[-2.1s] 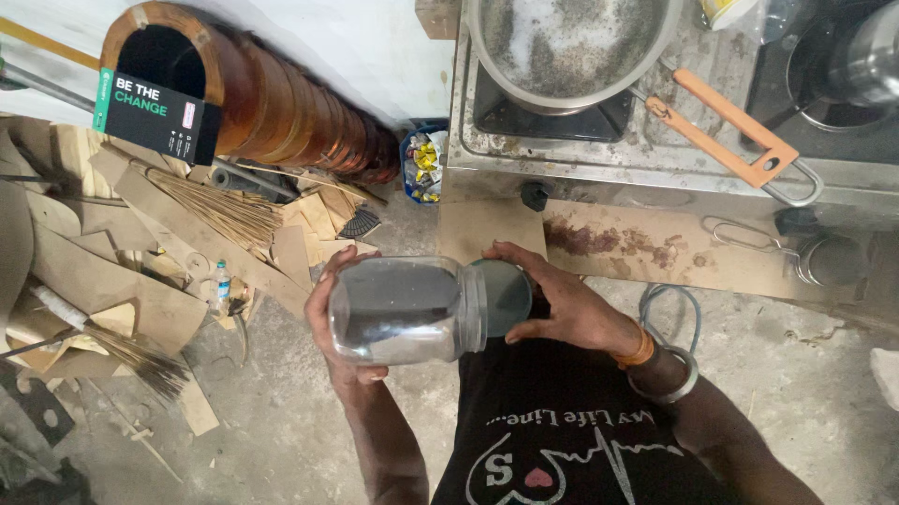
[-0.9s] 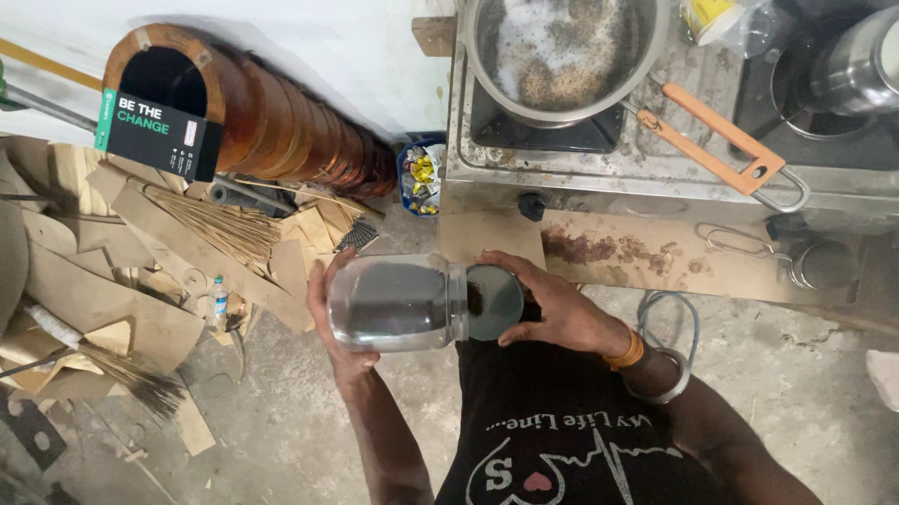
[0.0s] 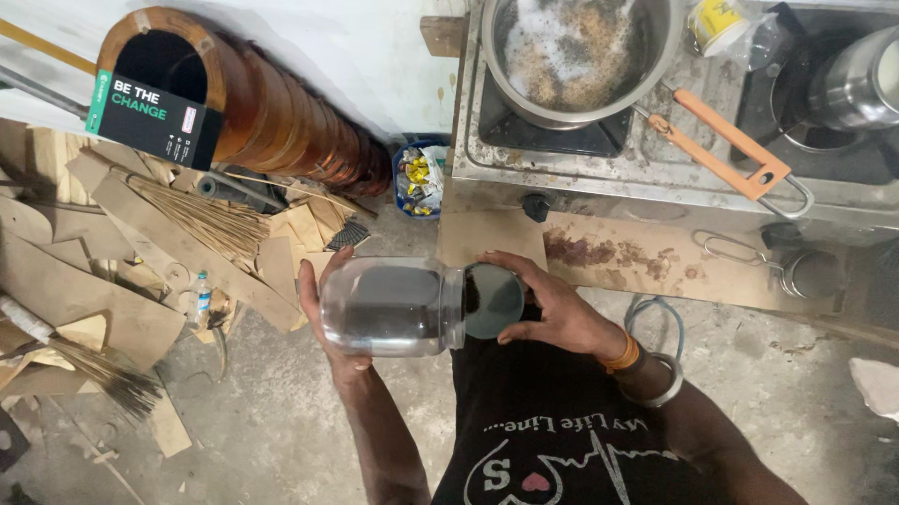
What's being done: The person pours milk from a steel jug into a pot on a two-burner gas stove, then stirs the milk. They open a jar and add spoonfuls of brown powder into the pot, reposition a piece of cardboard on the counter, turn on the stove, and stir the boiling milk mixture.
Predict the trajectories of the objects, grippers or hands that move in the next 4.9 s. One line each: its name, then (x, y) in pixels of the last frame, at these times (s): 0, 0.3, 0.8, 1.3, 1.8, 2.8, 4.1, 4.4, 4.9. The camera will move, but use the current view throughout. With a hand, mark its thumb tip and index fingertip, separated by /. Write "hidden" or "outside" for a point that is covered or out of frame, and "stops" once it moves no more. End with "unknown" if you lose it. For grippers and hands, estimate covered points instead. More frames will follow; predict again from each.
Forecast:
clear jar of brown powder: (391, 306) (370, 292) (436, 292) (438, 296) (467, 263) (466, 315) (612, 379) (578, 313) hidden
grey-green jar lid: (493, 300) (499, 288) (679, 18) outside (482, 236) (485, 309) (656, 415) (599, 319) hidden
left hand: (370, 355)/(305, 260) (321, 338)/(309, 254) (376, 324)/(395, 242) (375, 327)/(400, 247) (412, 274)/(465, 243) (455, 282)/(498, 272) (608, 339)/(612, 345) (547, 338)/(561, 307) (472, 329)/(483, 307)
right hand: (500, 345)/(490, 256) (508, 332)/(506, 237) (630, 90)/outside (642, 49)/outside (522, 292)/(484, 216) (486, 402)/(438, 381) (635, 406)/(693, 394) (572, 315)/(625, 300) (572, 250)/(591, 236)

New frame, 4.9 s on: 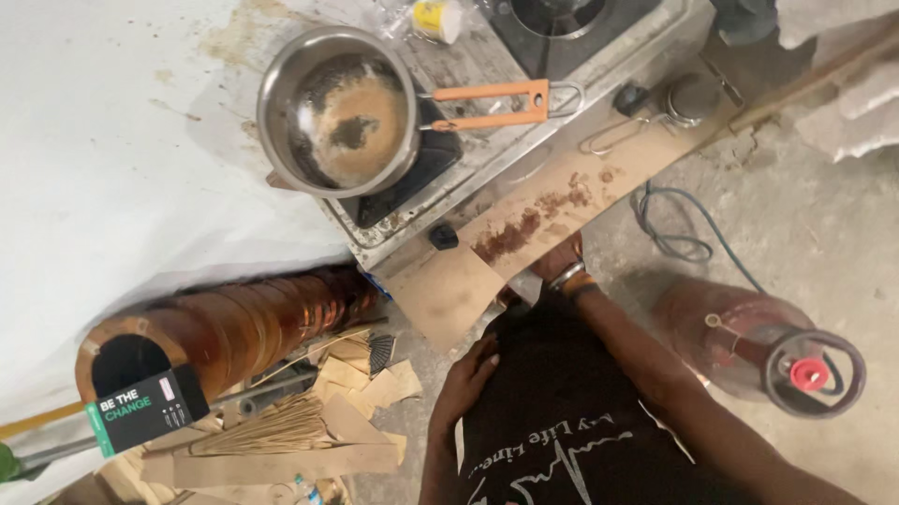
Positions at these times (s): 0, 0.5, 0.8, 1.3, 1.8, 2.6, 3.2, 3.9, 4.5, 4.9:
steel saucepan with orange handle: (339, 112) (339, 112) (339, 112) (329, 138) (345, 108) (346, 140) (362, 135) (360, 127) (355, 127) (355, 105)
left hand: (497, 358)/(493, 332) (491, 362)/(483, 359) (544, 416)/(541, 413) (558, 388)/(558, 380) (553, 374)/(551, 361) (546, 367)/(544, 349) (545, 379)/(545, 370) (547, 386)/(545, 371) (549, 384)/(547, 375) (553, 391)/(549, 386)
right hand: (513, 233)/(518, 211) (665, 163)/(657, 144) (513, 136)/(480, 70) (502, 137)/(463, 99) (521, 118)/(485, 71) (515, 139)/(477, 95) (533, 125)/(492, 84) (529, 132)/(494, 89) (525, 129)/(487, 88) (521, 111)/(484, 70)

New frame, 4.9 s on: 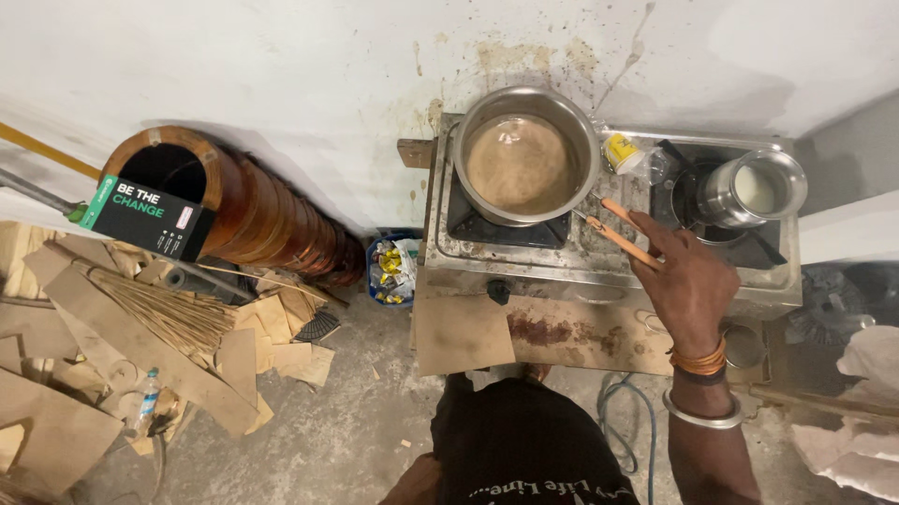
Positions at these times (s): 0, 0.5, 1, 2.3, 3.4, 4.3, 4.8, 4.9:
square piece of cardboard: (464, 334) (464, 334) (464, 333) (488, 362) (458, 350) (443, 351) (463, 328) (463, 323)
left hand: (459, 478)/(456, 471) (448, 488)/(444, 480) (428, 364)/(446, 367) (451, 381)/(456, 404) (401, 398)/(408, 403) (419, 412)/(426, 415) (424, 403)/(430, 406) (426, 398)/(433, 400)
right hand: (632, 258)/(636, 212) (622, 273)/(636, 221) (688, 303)/(702, 287) (531, 402)/(504, 377) (511, 387)/(483, 373) (491, 377)/(462, 361) (499, 365)/(463, 353) (496, 363)/(461, 346)

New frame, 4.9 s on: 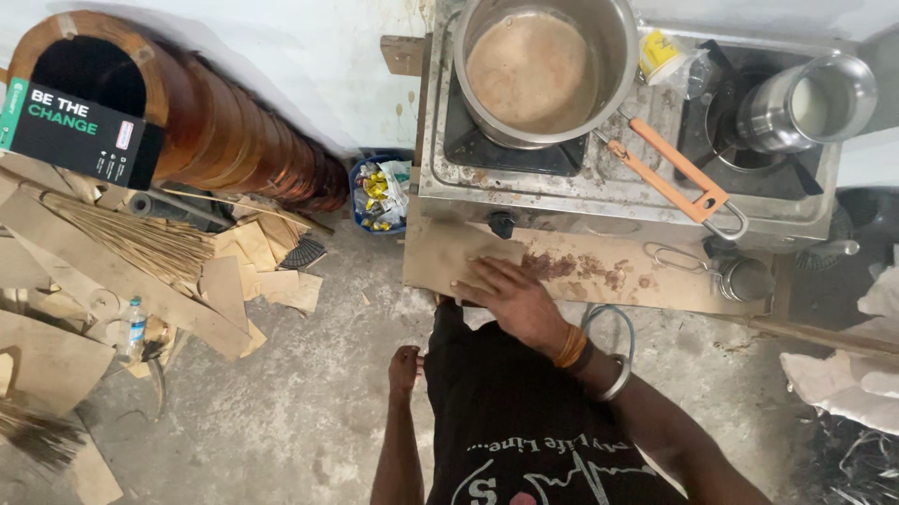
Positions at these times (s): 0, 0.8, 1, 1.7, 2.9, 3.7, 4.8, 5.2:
square piece of cardboard: (464, 262) (570, 284) (551, 303) (557, 317) (549, 317) (392, 317) (674, 356) (634, 373)
left hand: (419, 330)/(426, 331) (418, 337)/(425, 340) (415, 328)/(422, 333) (392, 329)/(396, 333) (383, 458)/(386, 456) (371, 458)/(367, 458) (397, 458)/(393, 454) (416, 405)/(418, 397)
right hand: (495, 298)/(458, 282) (598, 327)/(572, 308) (587, 351)/(562, 327) (578, 342)/(571, 345) (539, 349)/(540, 345) (405, 356)/(402, 347) (644, 364)/(629, 378) (615, 377)/(609, 398)

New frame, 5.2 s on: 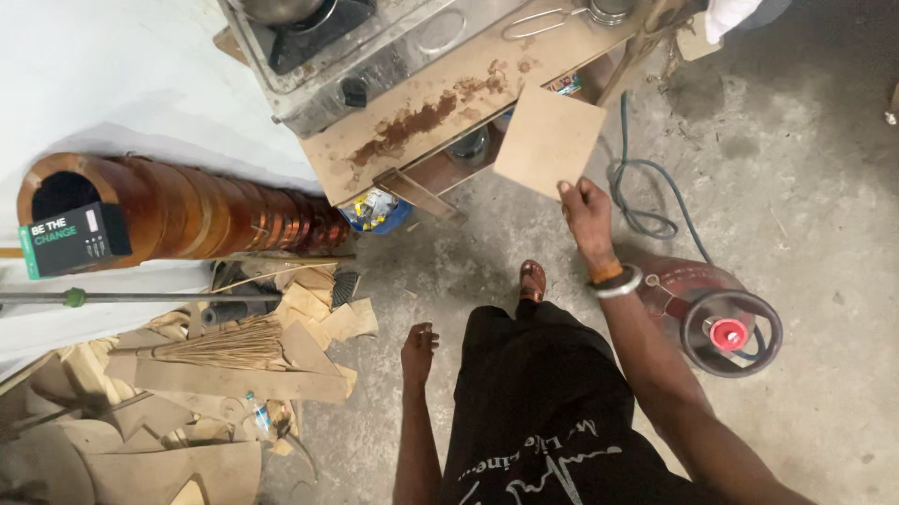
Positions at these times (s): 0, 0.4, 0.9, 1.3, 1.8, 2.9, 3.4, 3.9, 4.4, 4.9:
square piece of cardboard: (549, 143) (529, 242) (467, 254) (481, 124) outside outside stops
left hand: (430, 314)/(433, 310) (477, 390)/(474, 392) (417, 276)/(439, 270) (398, 231)/(398, 223) (245, 271)/(293, 300) (301, 144)/(362, 179) (393, 116)/(383, 133) (389, 120)/(380, 141) (383, 122)/(369, 137) (390, 151)/(384, 152)
right hand: (558, 169)/(568, 192) (556, 262)/(564, 277) (527, 259)/(541, 266) (546, 160)/(539, 168) (544, 17)/(536, 31) outside (502, 36)/(499, 29) (445, 132)/(439, 122) (434, 137)/(434, 129) (505, 120)/(489, 116)

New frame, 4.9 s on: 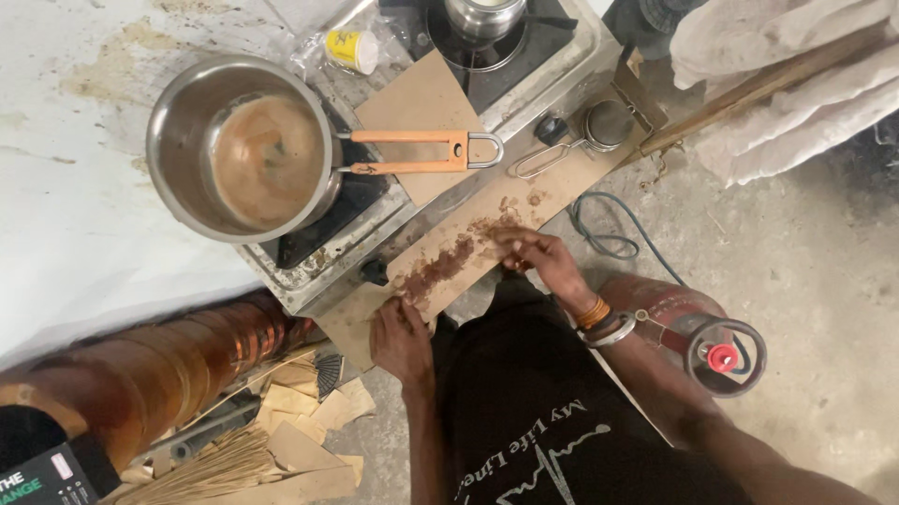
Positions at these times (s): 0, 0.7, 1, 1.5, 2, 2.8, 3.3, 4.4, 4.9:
square piece of cardboard: (421, 126) (421, 126) (421, 126) (421, 126) (421, 131) (587, 97) outside outside outside
left hand: (405, 297)/(399, 298) (402, 300)/(401, 300) (406, 295)/(400, 290) (395, 299)/(389, 295) (389, 303)/(388, 302) (394, 300)/(389, 299) (396, 295)/(393, 298) (411, 288)/(407, 289) (424, 277)/(416, 274)
right hand: (517, 244)/(498, 240) (546, 215)/(517, 214) (552, 218)/(522, 213) (552, 206)/(531, 209) (474, 157)/(495, 140) (652, 125)/(648, 118) outside (464, 177)/(437, 115) (441, 159)/(415, 116)

